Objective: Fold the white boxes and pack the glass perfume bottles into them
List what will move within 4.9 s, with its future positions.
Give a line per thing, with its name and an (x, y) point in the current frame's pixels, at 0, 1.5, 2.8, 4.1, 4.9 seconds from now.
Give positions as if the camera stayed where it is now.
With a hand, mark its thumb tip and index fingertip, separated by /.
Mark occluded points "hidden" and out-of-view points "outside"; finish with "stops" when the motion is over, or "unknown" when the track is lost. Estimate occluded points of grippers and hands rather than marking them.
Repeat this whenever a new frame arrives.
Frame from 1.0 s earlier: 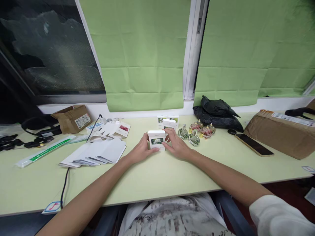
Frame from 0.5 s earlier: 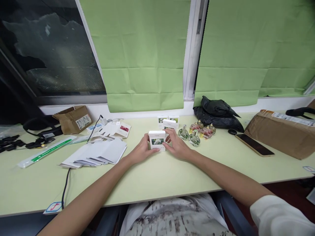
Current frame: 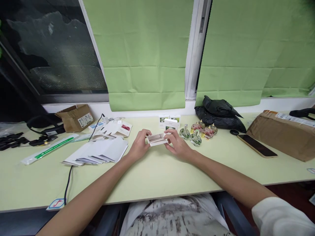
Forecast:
white perfume box with flower picture: (157, 140) (152, 134) (150, 127) stops
left hand: (150, 141)/(151, 136) (152, 140)/(148, 135) (137, 141)/(137, 140) (155, 149)/(150, 150) (151, 145)/(144, 142)
right hand: (167, 144)/(164, 139) (168, 140)/(165, 136) (166, 144)/(164, 138) (165, 150)/(164, 150) (165, 150)/(164, 150)

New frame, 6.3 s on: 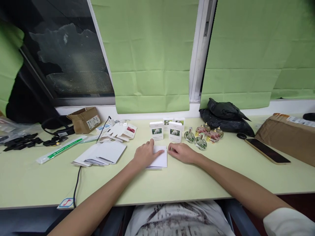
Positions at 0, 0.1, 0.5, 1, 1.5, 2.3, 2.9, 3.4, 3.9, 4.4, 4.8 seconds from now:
white perfume box with flower picture: (175, 132) (175, 132) (175, 132) (175, 132) (175, 132) (175, 132) (175, 132) (175, 132) (173, 133) (169, 139) (168, 141)
white cardboard insert: (158, 158) (158, 159) (162, 157) (166, 148) (164, 140) (163, 138) (165, 142) (170, 138) (171, 135) (169, 136) (170, 138)
left hand: (162, 150)/(154, 146) (162, 149)/(155, 147) (161, 147)/(159, 143) (163, 143)/(162, 142) (155, 135)/(160, 137) (164, 144)/(162, 139) (167, 149)/(164, 141) (165, 146)/(164, 137) (160, 140)/(162, 138) (156, 143)/(159, 134) (159, 144)/(159, 135)
right hand: (169, 152)/(170, 152) (169, 152)/(170, 152) (169, 151)/(171, 151) (174, 140)/(173, 135) (170, 147)/(170, 141) (176, 138)/(173, 132) (170, 146)/(172, 146) (173, 140)/(173, 138) (174, 138)/(174, 136) (173, 140)/(171, 139) (175, 141)/(175, 139)

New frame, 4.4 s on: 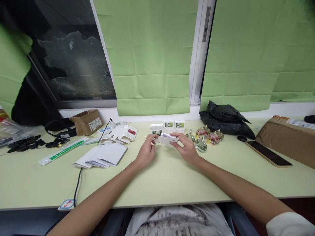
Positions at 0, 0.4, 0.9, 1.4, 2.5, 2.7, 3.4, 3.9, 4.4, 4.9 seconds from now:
white perfume box with flower picture: (169, 140) (167, 142) (167, 146) (169, 150) (170, 147) (170, 146) (169, 145) (169, 145) (167, 145) (167, 147)
white cardboard insert: (169, 138) (170, 140) (177, 132) (174, 137) (172, 142) (172, 144) (171, 143) (170, 142) (168, 145) (167, 148)
left hand: (156, 145)/(159, 136) (159, 146)/(159, 137) (157, 149)/(165, 148) (160, 151)/(165, 150) (159, 149)/(161, 147) (160, 148)/(161, 146) (159, 146)/(160, 144) stops
right hand: (173, 142)/(171, 141) (175, 143)/(175, 141) (180, 136)/(182, 131) (178, 140)/(179, 136) (176, 143)/(175, 142) (176, 145)/(172, 142) (175, 145)/(171, 142) (174, 143)/(172, 142) (175, 145)/(171, 143) (175, 148)/(171, 148)

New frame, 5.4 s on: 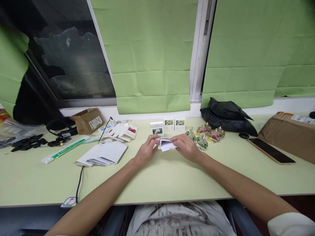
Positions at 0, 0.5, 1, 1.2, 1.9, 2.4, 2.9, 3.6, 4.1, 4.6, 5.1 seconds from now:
white perfume box with flower picture: (167, 145) (168, 146) (168, 146) (168, 147) (167, 148) (168, 148) (168, 146) (165, 141) (166, 144) (173, 134) (172, 133)
left hand: (157, 145)/(159, 145) (157, 147)/(160, 146) (158, 147)/(160, 145) (159, 147)/(161, 140) (160, 148)/(166, 142) (158, 148)/(163, 148) (156, 147)/(162, 147) (161, 144)/(161, 136) (162, 145)/(160, 135) (155, 138)/(147, 127) (155, 137)/(149, 129)
right hand: (175, 145)/(174, 148) (174, 144)/(173, 147) (171, 147)/(169, 146) (170, 147)/(168, 145) (170, 150)/(170, 148) (183, 132)/(181, 128) (182, 135)/(176, 134) (172, 144)/(172, 134) (173, 144)/(170, 136) (179, 135)/(181, 125) (178, 136)/(179, 127)

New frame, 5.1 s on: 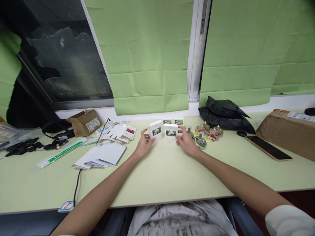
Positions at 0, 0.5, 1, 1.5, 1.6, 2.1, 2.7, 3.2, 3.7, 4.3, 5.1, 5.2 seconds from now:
white perfume box with flower picture: (156, 131) (152, 132) (151, 133) (153, 129) (154, 130) (156, 133) (157, 134) (158, 135) (159, 135) (159, 135) (163, 140) (163, 142)
round green glass perfume bottle: (190, 134) (190, 134) (190, 134) hidden hidden hidden (182, 137) (181, 146) (178, 150) (175, 151) (176, 148) (177, 146)
left hand: (154, 138)/(147, 129) (151, 138)/(148, 134) (151, 137)/(148, 134) (152, 135)/(149, 132) (152, 136)/(150, 133) (154, 138)/(152, 134) (154, 138)/(152, 134) (155, 139)/(154, 135) (155, 140)/(153, 135) (155, 140)/(154, 134) (156, 143)/(159, 137) (155, 143)/(159, 137)
right hand: (177, 136)/(177, 127) (176, 136)/(177, 128) (176, 135)/(176, 130) (186, 128)/(184, 123) (187, 130)/(184, 125) (189, 133)/(183, 131) (185, 132)/(181, 127) (179, 134)/(179, 134) (174, 138)/(177, 140) (174, 142)/(175, 143) (179, 136)/(180, 140) (181, 134)/(182, 139)

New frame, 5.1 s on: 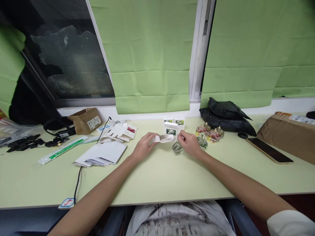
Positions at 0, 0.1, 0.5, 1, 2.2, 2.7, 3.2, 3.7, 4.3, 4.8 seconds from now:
white perfume box with flower picture: (164, 139) (165, 141) (167, 145) (168, 143) (166, 142) (168, 143) (170, 148) (171, 148) (173, 150) (171, 145)
round green glass perfume bottle: (178, 147) (178, 145) (179, 139) (176, 140) (167, 141) (168, 144) (169, 147) (168, 147) (169, 148) (168, 144)
left hand: (156, 142)/(159, 136) (155, 142)/(160, 137) (157, 146)/(164, 140) (158, 144)/(163, 138) (162, 146)/(164, 141) (164, 146)/(165, 140) (162, 149)/(167, 143) (161, 150)/(167, 144) (162, 150)/(168, 145) (162, 148)/(165, 143)
right hand: (180, 136)/(181, 140) (182, 134)/(182, 139) (186, 129)/(186, 135) (182, 130)/(183, 135) (172, 141)/(170, 140) (173, 141)/(171, 135) (174, 142)/(172, 137) (169, 146)/(168, 143) (171, 148)/(169, 144) (171, 144)/(168, 143)

